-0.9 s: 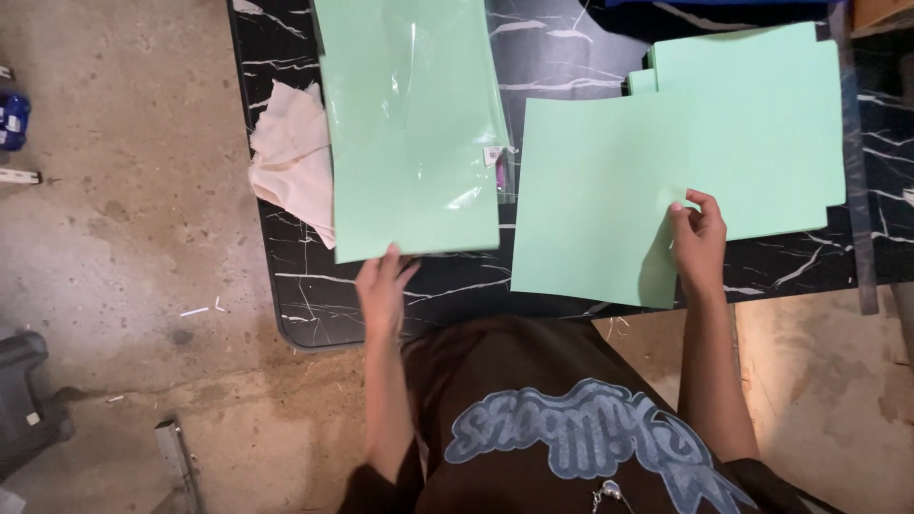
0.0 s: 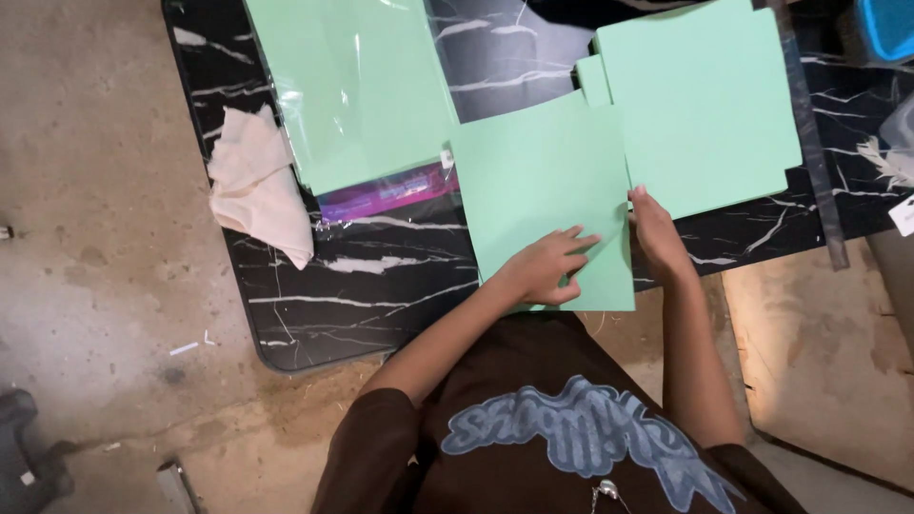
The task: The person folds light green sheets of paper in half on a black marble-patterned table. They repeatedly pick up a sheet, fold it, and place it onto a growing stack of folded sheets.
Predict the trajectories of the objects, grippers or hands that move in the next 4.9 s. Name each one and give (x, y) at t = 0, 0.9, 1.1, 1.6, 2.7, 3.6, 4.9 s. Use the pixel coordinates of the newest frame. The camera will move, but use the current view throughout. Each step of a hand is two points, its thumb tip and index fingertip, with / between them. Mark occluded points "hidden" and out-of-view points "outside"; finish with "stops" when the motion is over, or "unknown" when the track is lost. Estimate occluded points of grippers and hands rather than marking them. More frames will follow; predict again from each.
bunch of light green paper sheets: (554, 204) (566, 203) (563, 200) (563, 202) (605, 298) (576, 201) (636, 170)
light green paper sheet: (546, 204) (571, 197) (568, 194) (567, 196) hidden hidden hidden
light green paper sheet: hidden (367, 85) (364, 89) (366, 93) (528, 198) (582, 201) hidden
light green paper sheet: hidden hidden hidden hidden hidden (360, 86) (540, 212)
left hand: (573, 282)/(569, 270) (346, 174)/(358, 183) (347, 182)/(356, 184) (344, 171)/(351, 176) (591, 287)/(615, 270) (352, 178)/(346, 144) (487, 121)/(487, 113)
right hand: (639, 190)/(624, 195) (621, 218)/(623, 207) (618, 215)/(621, 207) (617, 217)/(622, 211) (628, 224)/(621, 213) (637, 212)/(633, 210) (641, 209)/(631, 205)

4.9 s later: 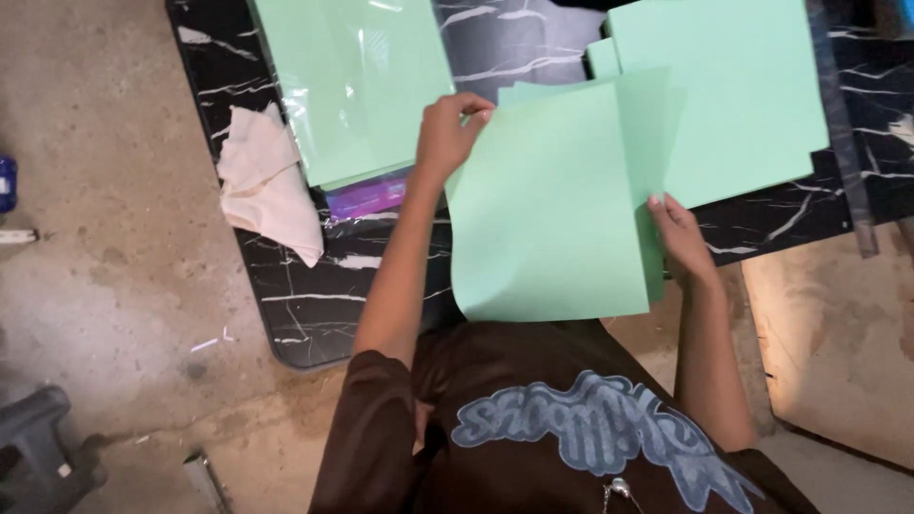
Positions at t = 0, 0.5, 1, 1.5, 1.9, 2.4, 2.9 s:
bunch of light green paper sheets: (646, 157) (570, 193) (562, 191) (564, 190) (566, 190) (574, 198) (556, 205)
light green paper sheet: (547, 204) (570, 194) (566, 189) (570, 192) (573, 192) (577, 200) hidden
light green paper sheet: hidden (360, 77) (361, 82) (362, 103) (376, 148) (372, 214) (563, 215)
left hand: (489, 113)/(489, 105) (376, 172)/(374, 165) (359, 170)/(369, 175) (354, 203)/(363, 203) (336, 232)/(345, 231) (442, 268)/(425, 263) (605, 340)/(588, 300)
right hand: (651, 197)/(641, 193) (629, 207)/(632, 197) (613, 202)/(616, 198) (628, 203)/(657, 188) (633, 204)/(639, 200) (636, 220)/(631, 214) (619, 229)/(620, 215)

